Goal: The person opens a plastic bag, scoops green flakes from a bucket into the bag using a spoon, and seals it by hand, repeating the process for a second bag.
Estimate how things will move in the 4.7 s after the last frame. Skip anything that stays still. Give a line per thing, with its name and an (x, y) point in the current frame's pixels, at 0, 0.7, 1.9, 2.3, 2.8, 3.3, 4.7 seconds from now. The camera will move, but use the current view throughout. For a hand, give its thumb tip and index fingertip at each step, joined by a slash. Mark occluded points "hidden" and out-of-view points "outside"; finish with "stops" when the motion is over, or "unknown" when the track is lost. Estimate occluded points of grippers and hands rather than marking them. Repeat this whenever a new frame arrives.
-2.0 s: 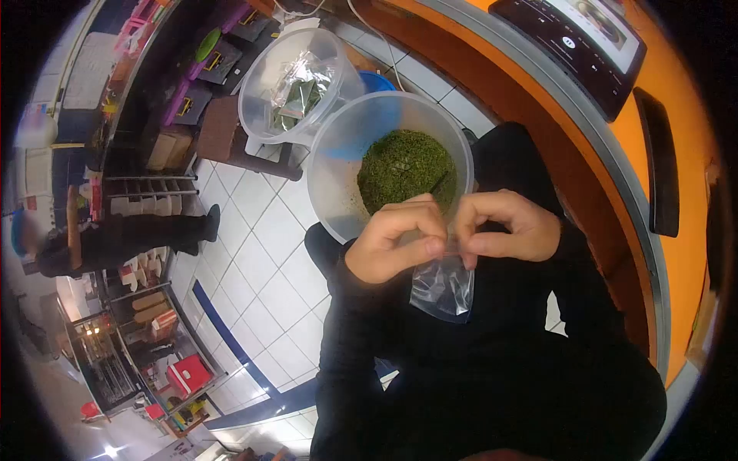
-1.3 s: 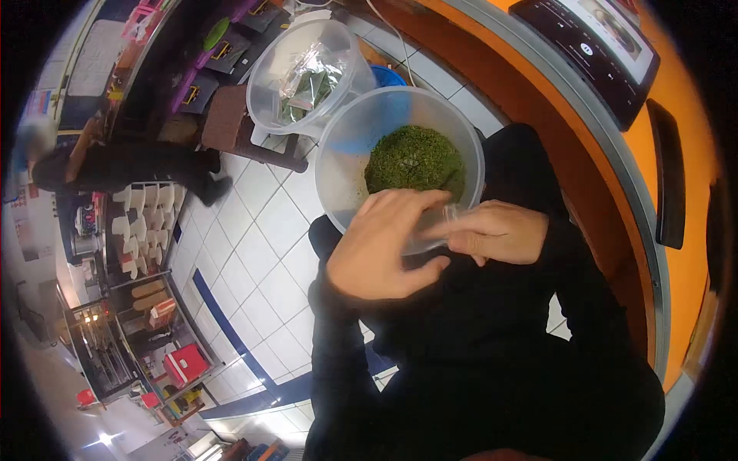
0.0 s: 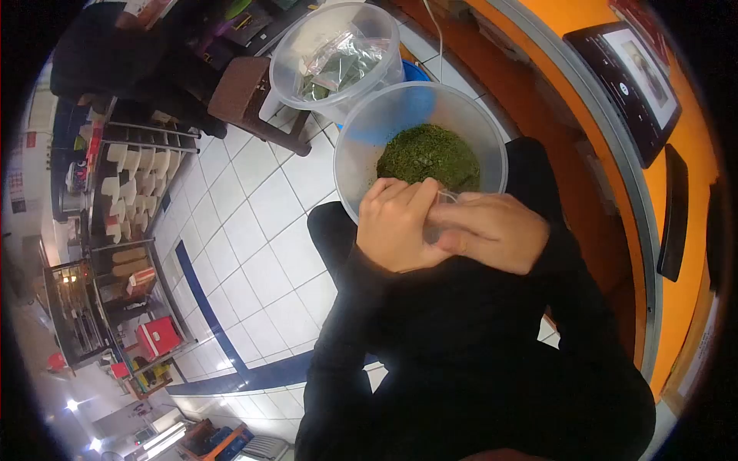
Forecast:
small clear zip bag: (441, 210) (420, 205) (380, 165) (377, 167) (377, 167) (379, 170) (394, 174)
black plastic spoon: (464, 184) hidden hidden hidden hidden (428, 138) hidden
left hand: (455, 229)/(434, 198) (440, 212)/(417, 182) (403, 159)/(374, 161) (402, 159)/(375, 160) (404, 160)/(375, 156) (408, 166)/(377, 158) (417, 173)/(387, 155)
right hand: (441, 240)/(436, 216) (419, 217)/(423, 214) (435, 187)/(435, 178) (430, 173)/(436, 168) (399, 167)/(400, 160) (445, 129)/(443, 116) (419, 183)/(409, 158)

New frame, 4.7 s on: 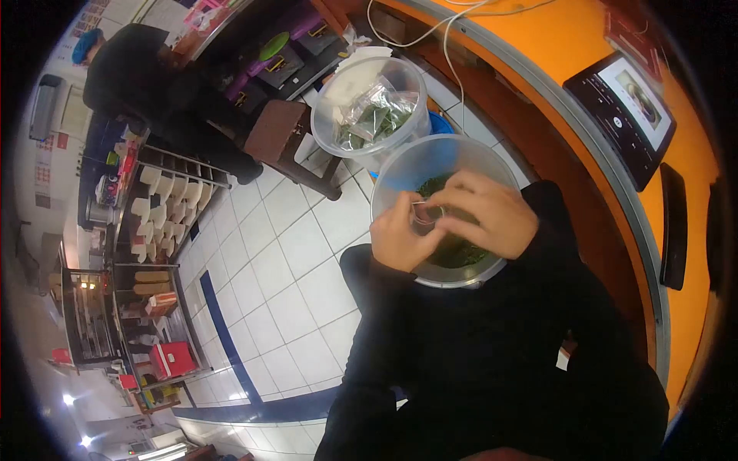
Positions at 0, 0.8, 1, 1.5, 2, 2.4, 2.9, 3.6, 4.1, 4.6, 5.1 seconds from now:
small clear zip bag: (424, 217) (423, 218) (429, 215) (434, 215) (436, 220) (433, 223) (438, 216) (373, 126) hidden hidden hidden
left hand: (444, 216)/(419, 201) (441, 214)/(419, 204) (433, 209)/(420, 197) (417, 204)/(415, 199) (426, 208)/(421, 203) (421, 208)/(416, 205) (414, 203)/(412, 202) (364, 132)/(346, 119) (388, 158)/(381, 147) (387, 158)/(379, 147) (403, 187)/(395, 178)
right hand: (446, 223)/(438, 203) (449, 207)/(446, 202) (454, 193)/(453, 188) (454, 199)/(454, 193) (435, 210)/(437, 199) (438, 209)/(440, 202) (461, 206)/(465, 204) (491, 268)/(493, 266) (480, 266)/(482, 260) (479, 269)/(483, 262) (519, 255)/(520, 261)

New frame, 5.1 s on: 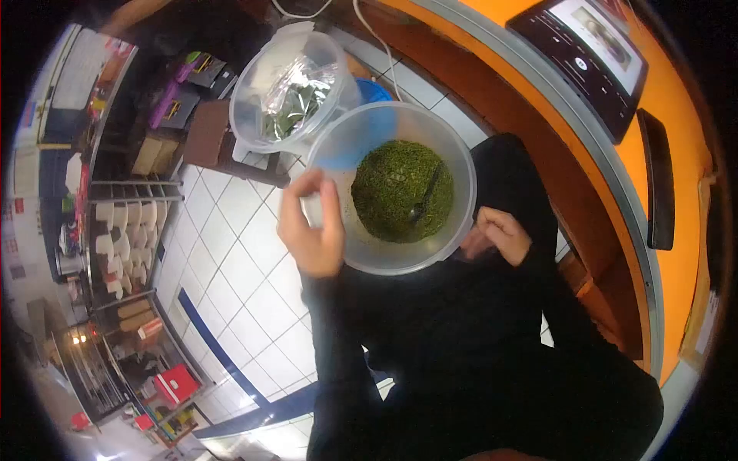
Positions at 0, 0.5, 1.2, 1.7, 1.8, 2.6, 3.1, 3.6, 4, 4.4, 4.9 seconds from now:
small clear zip bag: hidden (444, 221) (371, 209) (376, 216) (379, 215) (387, 219) (379, 229) (383, 236) (413, 311) (405, 326) (403, 250)
left hand: (327, 179)/(316, 170) (415, 236)/(425, 227) (396, 210)/(393, 209) (399, 215)/(396, 214) (399, 217)/(397, 214) (400, 223)/(400, 229) (385, 225)/(381, 236) (381, 221)/(372, 224) (403, 296)/(393, 297) (424, 285)/(417, 284) (410, 273)/(401, 212)
right hand: (480, 222)/(482, 228) (461, 173)/(461, 176) (401, 234)/(397, 203) (410, 221)/(401, 210) (413, 220)/(403, 209) (403, 232)/(413, 221) (411, 217)/(416, 211) (410, 237)/(408, 228) (423, 274)/(429, 268) (444, 308)/(429, 305) (412, 285)/(384, 241)

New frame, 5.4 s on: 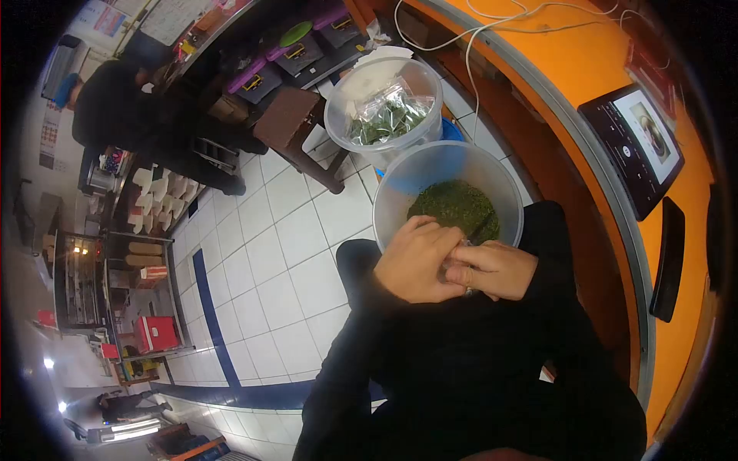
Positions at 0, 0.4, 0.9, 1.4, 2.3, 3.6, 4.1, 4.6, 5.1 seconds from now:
small clear zip bag: (454, 267) (428, 231) (417, 205) (414, 205) (413, 205) (413, 206) (423, 207) stops
black plastic spoon: (479, 228) hidden hidden hidden hidden hidden (462, 161) (432, 195) (446, 183)
left hand: (463, 277)/(458, 245) (446, 241)/(430, 222) (440, 205)/(416, 199) (437, 209)/(413, 202) (436, 207)/(413, 200) (437, 211)/(415, 200) (443, 213)/(416, 204) (444, 211)/(415, 200) (442, 210)/(415, 196)
right hand: (445, 272)/(459, 278) (471, 223)/(461, 207) (460, 221)/(459, 208) (466, 225)/(467, 219) (460, 208)/(458, 204) (462, 208)/(460, 205) (482, 146)/(486, 141) (443, 189)/(442, 181) (469, 169)/(472, 165)

